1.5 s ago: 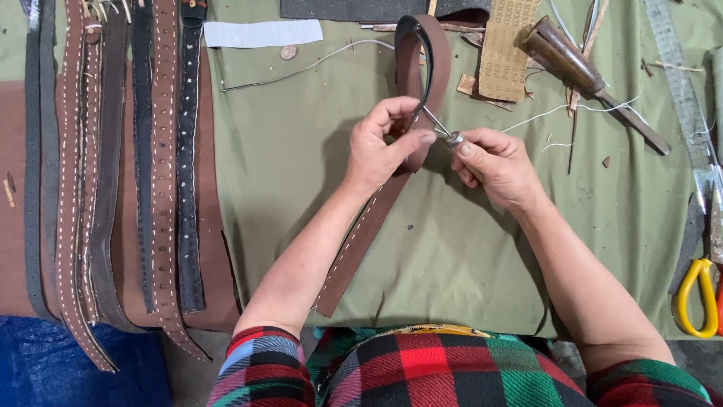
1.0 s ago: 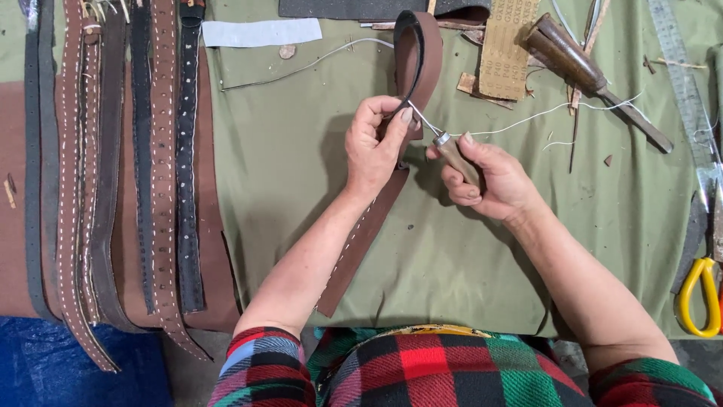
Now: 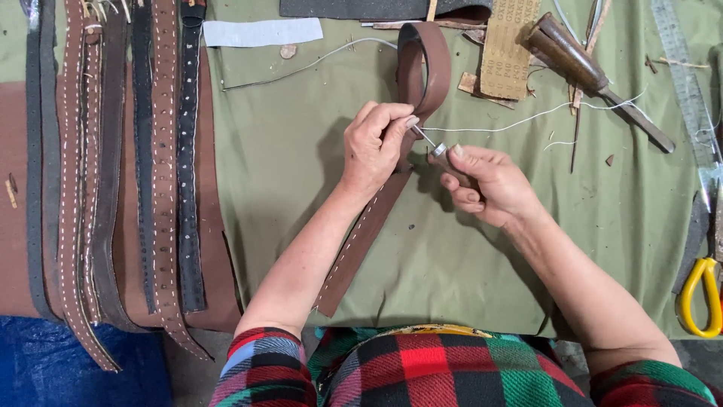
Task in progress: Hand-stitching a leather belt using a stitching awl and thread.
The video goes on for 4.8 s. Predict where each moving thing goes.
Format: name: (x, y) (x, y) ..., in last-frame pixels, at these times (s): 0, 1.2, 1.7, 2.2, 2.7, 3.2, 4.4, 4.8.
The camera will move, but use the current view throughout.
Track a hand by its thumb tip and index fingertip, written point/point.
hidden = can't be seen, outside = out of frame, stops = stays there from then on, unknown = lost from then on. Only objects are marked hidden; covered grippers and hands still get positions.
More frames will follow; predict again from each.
brown leather belt: (407, 145) (407, 153) (406, 153) (409, 153) (411, 159) (409, 151) (427, 163) (422, 166)
left hand: (411, 117)/(411, 110) (413, 121)/(412, 118) (412, 122)/(411, 119) (414, 123)/(414, 120) (419, 127)/(399, 109) (419, 129)/(412, 117) (418, 144)/(428, 132) (416, 141)/(419, 143)
right hand: (449, 152)/(437, 157) (426, 167)/(436, 153) (437, 153)/(431, 160) (435, 149)/(435, 172) (454, 152)/(438, 164) (447, 166)/(442, 152) (442, 170)/(442, 147) (440, 170)/(440, 149)

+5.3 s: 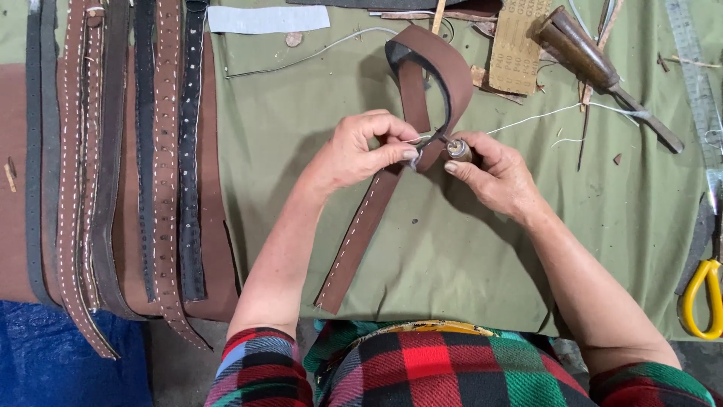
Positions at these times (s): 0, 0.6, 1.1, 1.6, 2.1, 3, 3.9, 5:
brown leather belt: (430, 154) (417, 160) (416, 161) (415, 159) (415, 161) (419, 157) (422, 156) (419, 148)
left hand: (415, 154)/(415, 141) (414, 128)/(414, 119) (418, 130)/(419, 122) (406, 128)/(407, 122) (415, 135)/(418, 128) (410, 124)/(412, 117) (417, 136)/(407, 143) (417, 121)/(413, 118)
right hand: (447, 163)/(447, 142) (442, 170)/(442, 150) (442, 171)/(442, 153) (441, 170)/(441, 152) (439, 170)/(441, 152) (441, 169)/(442, 150) (444, 166)/(446, 148) (439, 167)/(445, 160)

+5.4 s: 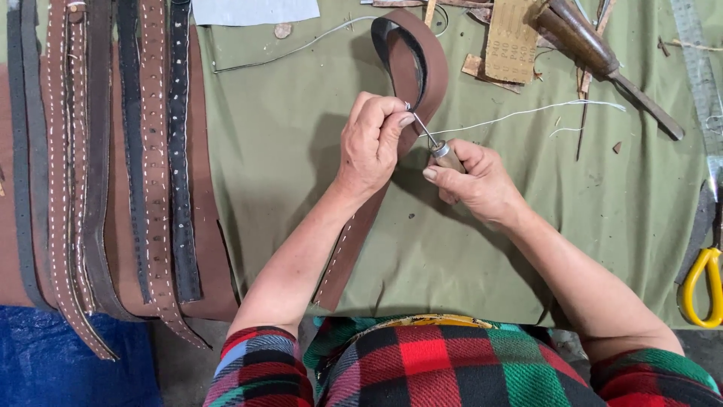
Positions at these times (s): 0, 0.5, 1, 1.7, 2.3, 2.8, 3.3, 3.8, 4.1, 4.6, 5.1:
brown leather belt: (408, 138) (409, 141) (409, 142) (415, 150) (418, 151) (419, 150) (419, 153) (412, 165) (419, 156) (424, 147) (419, 153)
wooden-handled stitching awl: (444, 155) (445, 156) (444, 158) (447, 168) (451, 170) (451, 167) (444, 162) (437, 175) (445, 163) (449, 163) (439, 162)
white stitching thread: (517, 112) (517, 112) (519, 111) (521, 111) (520, 110) (519, 112) (512, 116) (503, 123) (506, 122) (501, 121) (498, 122)
left hand: (405, 113)/(404, 114) (405, 116)/(404, 116) (408, 116)/(404, 115) (419, 124)/(416, 122) (419, 126)/(419, 127) (419, 126)/(420, 120) (409, 127)/(415, 122) (401, 119)/(401, 127) (412, 125)/(412, 130) (404, 120)/(398, 139) (403, 114)/(387, 94)
right hand: (427, 171)/(434, 169) (441, 161)/(437, 173) (452, 152)/(435, 168) (455, 153)/(432, 173) (459, 148)/(434, 176) (458, 148)/(436, 173) (447, 156)/(436, 177) (439, 169)/(432, 192) (449, 157)/(435, 179) (453, 151)/(437, 173) (443, 156)/(433, 178)

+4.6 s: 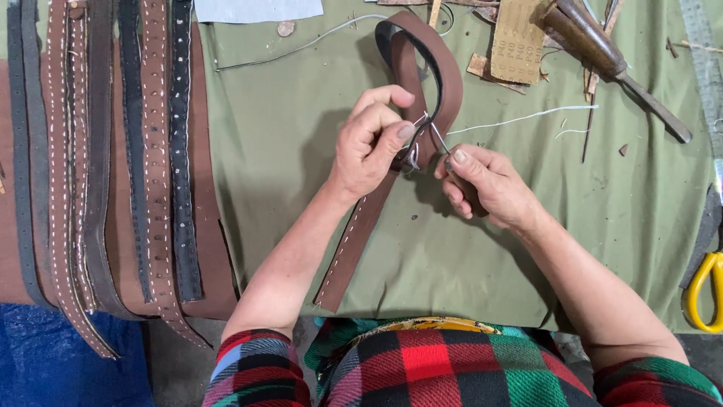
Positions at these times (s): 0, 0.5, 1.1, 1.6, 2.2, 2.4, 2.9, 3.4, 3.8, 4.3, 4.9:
brown leather belt: (426, 148) (421, 154) (419, 162) (420, 159) (421, 147) (417, 150) (420, 162) (416, 157) (410, 153) (413, 157) (401, 152)
wooden-handled stitching awl: (451, 164) (441, 163) (434, 165) (436, 167) (438, 168) (434, 172) (441, 179) (453, 161) (442, 166) (447, 160) (440, 167)
left hand: (407, 121)/(400, 139) (405, 114)/(389, 94) (429, 133)/(410, 126) (421, 124)/(409, 126) (415, 121)/(404, 124) (415, 120)/(402, 123) (427, 142)/(432, 110) (418, 138)/(426, 115) (403, 128)/(419, 111) (412, 134)/(425, 120) (406, 128)/(418, 111)
right hand: (455, 152)/(438, 174) (445, 157)/(435, 179) (437, 161)/(431, 184) (428, 168)/(433, 184) (431, 176)/(434, 186) (435, 167)/(427, 186) (448, 163)/(432, 187) (442, 173)/(452, 161) (436, 167)/(434, 183) (433, 172)/(444, 157) (442, 156)/(436, 177)

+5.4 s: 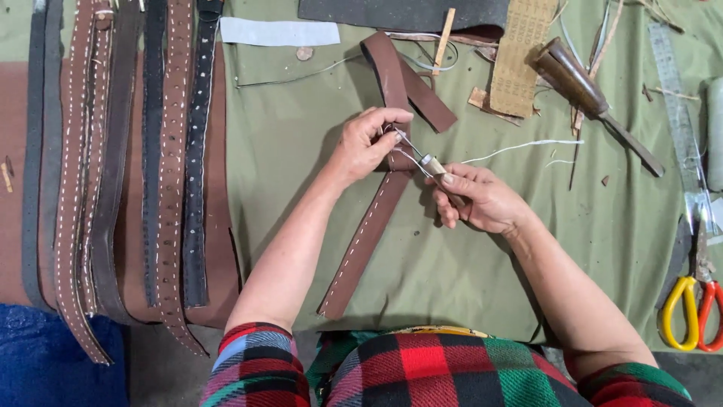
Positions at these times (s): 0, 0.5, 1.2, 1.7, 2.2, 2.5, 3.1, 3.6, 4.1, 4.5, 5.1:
brown leather belt: (401, 158) (404, 158) (411, 164) (409, 161) (416, 159) (415, 160) (417, 164) (427, 159) (422, 161) stops
wooden-handled stitching awl: (433, 166) (436, 168) (436, 174) (442, 177) (441, 171) (453, 164) (453, 173) (451, 170) (443, 171) (453, 166) (451, 178)
left hand: (401, 137)/(409, 118) (404, 137)/(412, 117) (412, 145)/(421, 126) (416, 139)/(425, 119) (420, 137)/(426, 122) (418, 136)/(424, 122) (423, 139)/(430, 125) (427, 142)/(423, 125) (412, 137)/(414, 135) (411, 136)/(414, 135) (412, 137)/(416, 117)
right hand: (445, 175)/(437, 185) (450, 168)/(435, 182) (428, 188)/(437, 162) (453, 171)/(436, 171) (444, 176)/(440, 177) (444, 177)/(457, 157) (461, 164)/(445, 176) (453, 167)/(441, 170) (444, 176)/(437, 175) (442, 176)/(455, 157) (458, 162)/(441, 182)

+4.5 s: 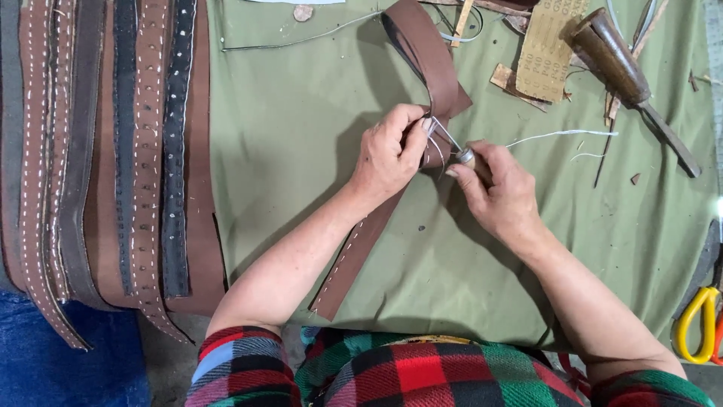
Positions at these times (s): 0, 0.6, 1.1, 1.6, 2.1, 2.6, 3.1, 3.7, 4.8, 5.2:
wooden-handled stitching awl: (468, 158) (466, 172) (467, 154) (459, 166) (466, 171) (460, 177) (462, 172) (468, 164) stops
left hand: (423, 121)/(426, 120) (424, 123)/(431, 99) (424, 130)/(439, 112) (417, 131)/(437, 116) (416, 130)/(436, 115) (421, 131)/(442, 120) (418, 133)/(440, 122) (416, 127)/(430, 107) (426, 137)/(436, 111) (420, 130)/(432, 106)
right hand: (455, 169)/(471, 148) (476, 155)/(454, 177) (460, 170)/(470, 145) (462, 164)/(458, 183) (474, 162)/(455, 179) (468, 158)/(449, 183) (466, 166)/(456, 187) (460, 174)/(466, 159) (471, 166)/(463, 189) (459, 174)/(458, 177)

